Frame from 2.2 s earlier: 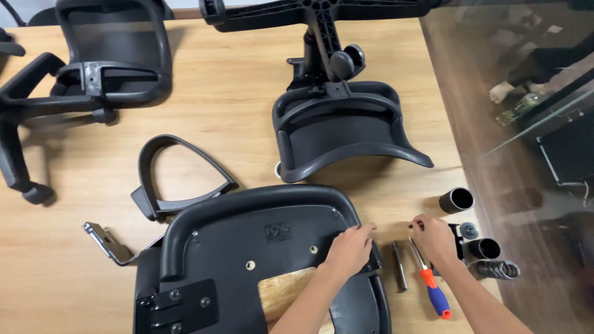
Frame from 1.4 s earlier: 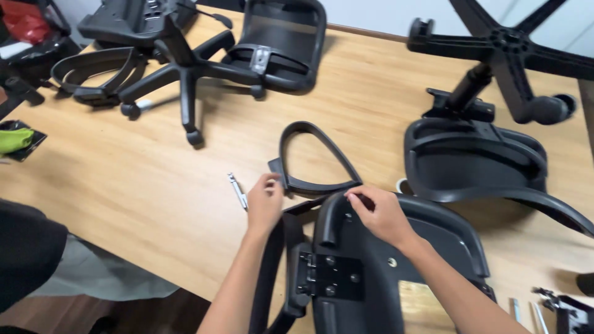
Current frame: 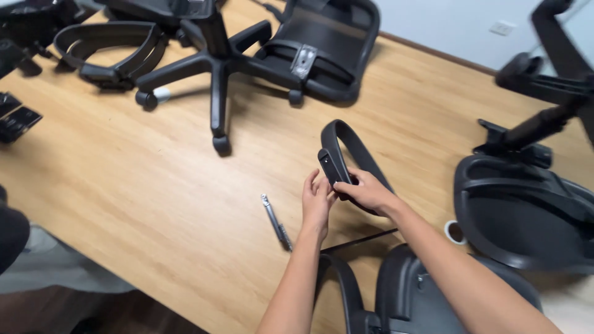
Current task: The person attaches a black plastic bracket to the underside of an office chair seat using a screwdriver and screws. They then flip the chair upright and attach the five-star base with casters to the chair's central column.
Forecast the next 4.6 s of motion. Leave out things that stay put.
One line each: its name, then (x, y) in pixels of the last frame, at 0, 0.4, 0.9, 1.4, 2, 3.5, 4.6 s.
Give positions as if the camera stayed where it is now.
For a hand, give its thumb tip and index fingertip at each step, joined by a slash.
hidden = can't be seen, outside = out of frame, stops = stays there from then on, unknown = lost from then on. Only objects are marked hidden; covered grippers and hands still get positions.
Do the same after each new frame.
black loop armrest bracket: (351, 165) (436, 147) outside outside outside outside outside
black office chair seat: (455, 304) (455, 304) (455, 304) (455, 304) (441, 315) outside outside
left hand: (324, 180)/(318, 171) (435, 180)/(425, 153) outside outside outside outside outside
right hand: (336, 185)/(332, 178) (462, 209)/(444, 173) outside outside outside outside outside

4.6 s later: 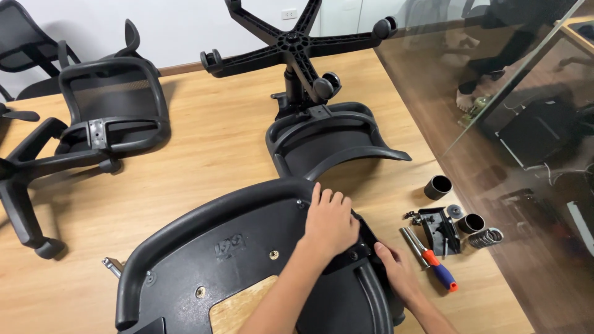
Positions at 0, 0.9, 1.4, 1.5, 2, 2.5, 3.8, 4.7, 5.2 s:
black loop armrest bracket: (377, 262) (384, 267) (387, 259) (386, 259) (385, 257) (388, 263) (391, 272) (389, 267) (388, 266)
orange and blue screwdriver: (432, 259) (432, 259) (432, 259) (432, 259) (432, 259) hidden hidden (434, 257) (449, 203)
small black screw: hidden hidden (410, 215) (410, 214) (404, 213) (384, 236) (381, 247) hidden hidden
left hand: (352, 217)/(343, 209) (378, 244)/(356, 217) (382, 242)/(362, 216) (382, 242)/(362, 215) (382, 240)/(362, 215) (377, 240)/(362, 215) (373, 252)/(373, 243) (379, 250)/(375, 246) (373, 237)/(377, 237)
right hand: (378, 246)/(374, 242) (382, 250)/(374, 245) (416, 220)/(415, 213) (413, 218)/(412, 213) (403, 212)/(408, 209) (388, 244)/(384, 231) (385, 254)/(387, 236) (438, 271)/(449, 260) (464, 210)/(467, 195)

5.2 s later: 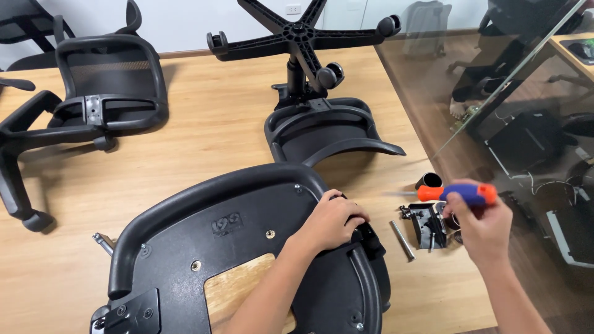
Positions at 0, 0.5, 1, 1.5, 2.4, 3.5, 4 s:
orange and blue screwdriver: (434, 193) (388, 203) (383, 200) (372, 196) (367, 202) (364, 205) (364, 207)
left hand: (361, 221)/(365, 223) (366, 213)/(370, 206) (369, 215)/(370, 213) (362, 185)/(367, 166) (368, 174)/(385, 166) (380, 181)/(365, 172) (366, 183)/(386, 176)
right hand: (448, 200)/(452, 188) (392, 193)/(396, 180) (383, 192)/(389, 181) (361, 194)/(372, 179) (380, 235)/(371, 229) (381, 235)/(377, 229) (380, 233)/(370, 249)

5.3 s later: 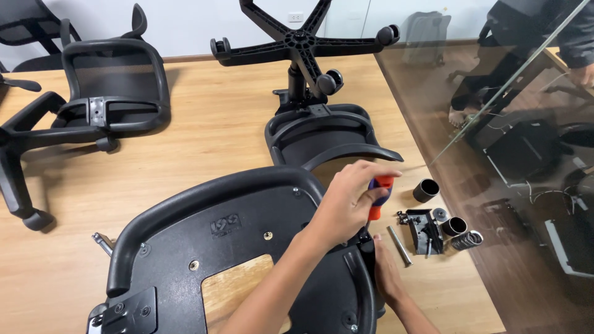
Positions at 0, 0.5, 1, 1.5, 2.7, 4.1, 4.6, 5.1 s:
left hand: (390, 194)/(397, 176) (386, 187)/(393, 165) (385, 195)/(394, 174) (375, 197)/(400, 179) (402, 204)/(401, 175) (380, 192)/(364, 176) (396, 202)/(392, 181) (369, 192)/(386, 172)
right hand: (381, 242)/(374, 235) (378, 239)/(366, 244) (381, 241)/(375, 234) (382, 241)/(371, 244) (381, 236)/(366, 248) (381, 236)/(368, 235) (379, 238)/(366, 247) (379, 235)/(363, 251)

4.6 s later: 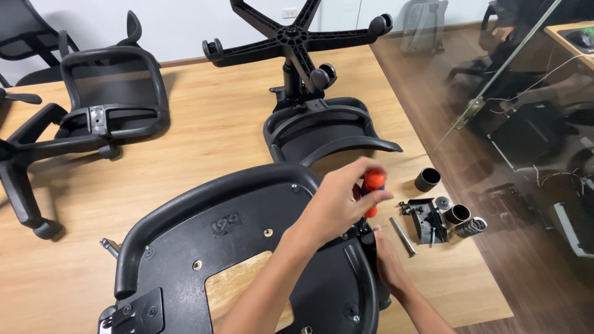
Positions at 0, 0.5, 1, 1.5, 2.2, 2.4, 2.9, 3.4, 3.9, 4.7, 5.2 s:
black loop armrest bracket: (369, 249) (370, 249) (371, 250) (372, 262) (369, 249) (374, 251) (371, 252) (368, 251) (367, 252) (367, 236) (367, 236)
orange and blue screwdriver: (371, 204) (366, 202) (375, 212) (381, 197) (364, 204) (368, 194) (362, 192) (367, 209) (365, 207) (333, 174) (329, 163)
left hand: (391, 198)/(385, 176) (364, 189)/(379, 168) (358, 203)/(390, 186) (395, 214)/(408, 177) (378, 196)/(384, 181) (395, 158)/(385, 183) (387, 156)/(384, 182) (397, 175)/(380, 198) (378, 167)/(370, 188) (327, 130)/(328, 154) (314, 124)/(319, 146)
right hand: (379, 232)/(367, 242) (379, 229)/(364, 246) (381, 231)/(366, 242) (373, 235)/(362, 223) (379, 231)/(365, 239) (372, 234)/(362, 249) (381, 234)/(370, 254) (375, 242)/(373, 239) (379, 239)/(373, 248) (382, 212)/(372, 217) (400, 200)/(402, 202)

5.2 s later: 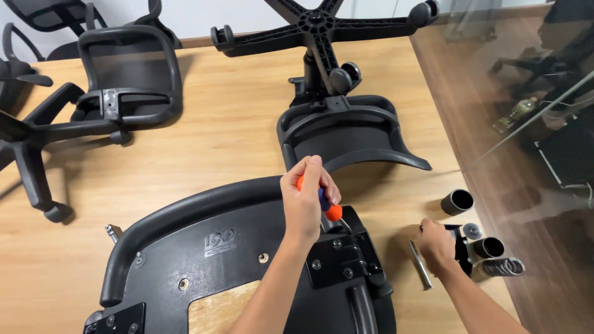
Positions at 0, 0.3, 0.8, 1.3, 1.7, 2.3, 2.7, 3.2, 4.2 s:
black loop armrest bracket: (373, 265) (373, 265) (373, 265) (373, 265) (373, 265) (373, 265) (377, 277) (381, 276) (384, 282)
orange and blue screwdriver: (330, 209) (333, 213) (327, 222) (321, 233) (320, 235) (279, 249) (279, 251) (279, 242) (294, 245)
small black screw: (421, 226) (419, 219) (358, 230) (351, 249) (347, 252) (351, 252) (351, 245) (351, 242) (359, 240)
left hand: (316, 158)/(320, 185) (320, 161)/(323, 189) (316, 168)/(320, 196) (311, 175)/(316, 206) (310, 177)/(314, 207) (313, 188)/(307, 196) (333, 240)/(328, 207) (332, 242)/(335, 218) (351, 255)/(349, 238)
right hand: (421, 228)/(423, 230) (417, 221)/(419, 223) (371, 232)/(364, 222) (355, 254)/(355, 242) (350, 258)/(346, 245) (360, 256)/(356, 246) (357, 247)/(356, 240) (353, 242)/(354, 237) (358, 242)/(357, 236)

